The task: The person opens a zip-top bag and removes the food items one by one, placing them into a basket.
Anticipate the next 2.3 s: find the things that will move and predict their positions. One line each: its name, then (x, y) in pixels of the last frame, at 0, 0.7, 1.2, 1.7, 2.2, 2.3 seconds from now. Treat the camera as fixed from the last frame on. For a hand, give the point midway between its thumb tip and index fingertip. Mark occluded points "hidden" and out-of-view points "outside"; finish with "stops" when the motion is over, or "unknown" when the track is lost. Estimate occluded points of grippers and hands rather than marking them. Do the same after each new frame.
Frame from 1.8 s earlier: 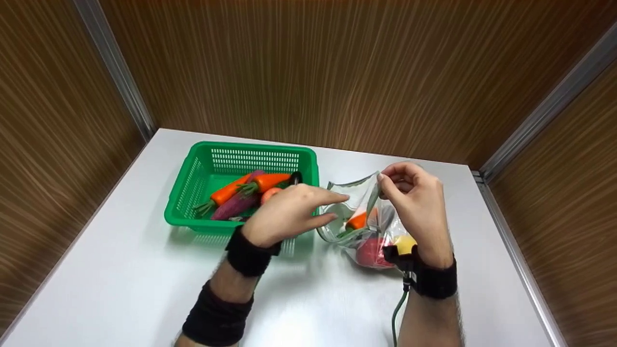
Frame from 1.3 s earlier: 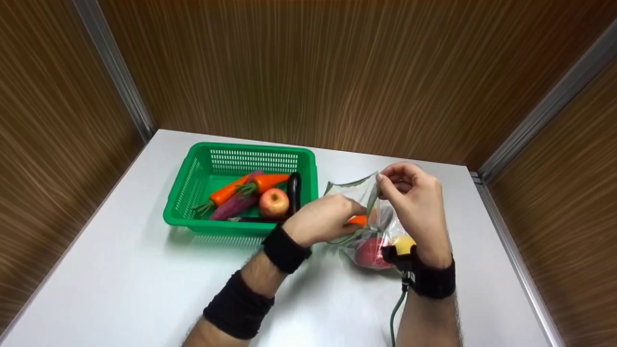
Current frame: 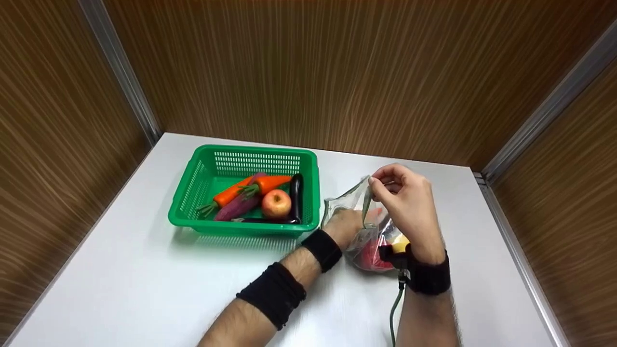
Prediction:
dark purple eggplant: hidden hidden (378, 223) (362, 212) (340, 205) (337, 204)

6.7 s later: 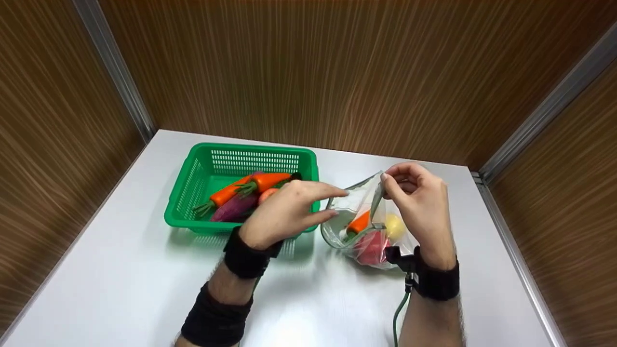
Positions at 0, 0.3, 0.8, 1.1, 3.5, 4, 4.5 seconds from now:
red bell pepper: (372, 248) (372, 248) (372, 248) (372, 248) hidden (376, 226) (357, 214)
left hand: (348, 203) (363, 212) (372, 214) (373, 223) unknown

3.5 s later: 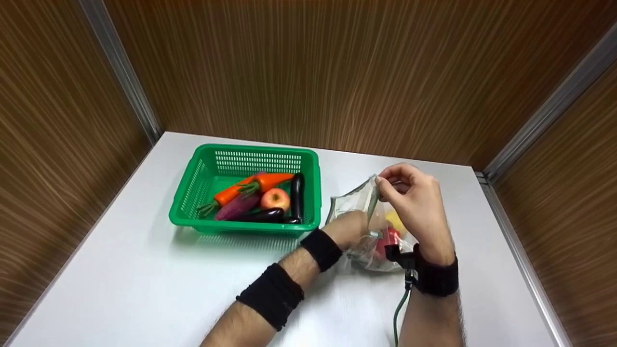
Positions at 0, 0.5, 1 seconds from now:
red bell pepper: hidden (376, 225) (356, 213)

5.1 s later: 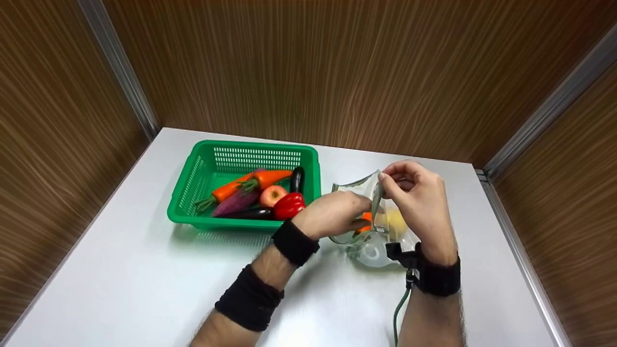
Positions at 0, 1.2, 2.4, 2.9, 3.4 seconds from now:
left hand: (374, 218) (387, 223) (401, 228) (390, 216) unknown

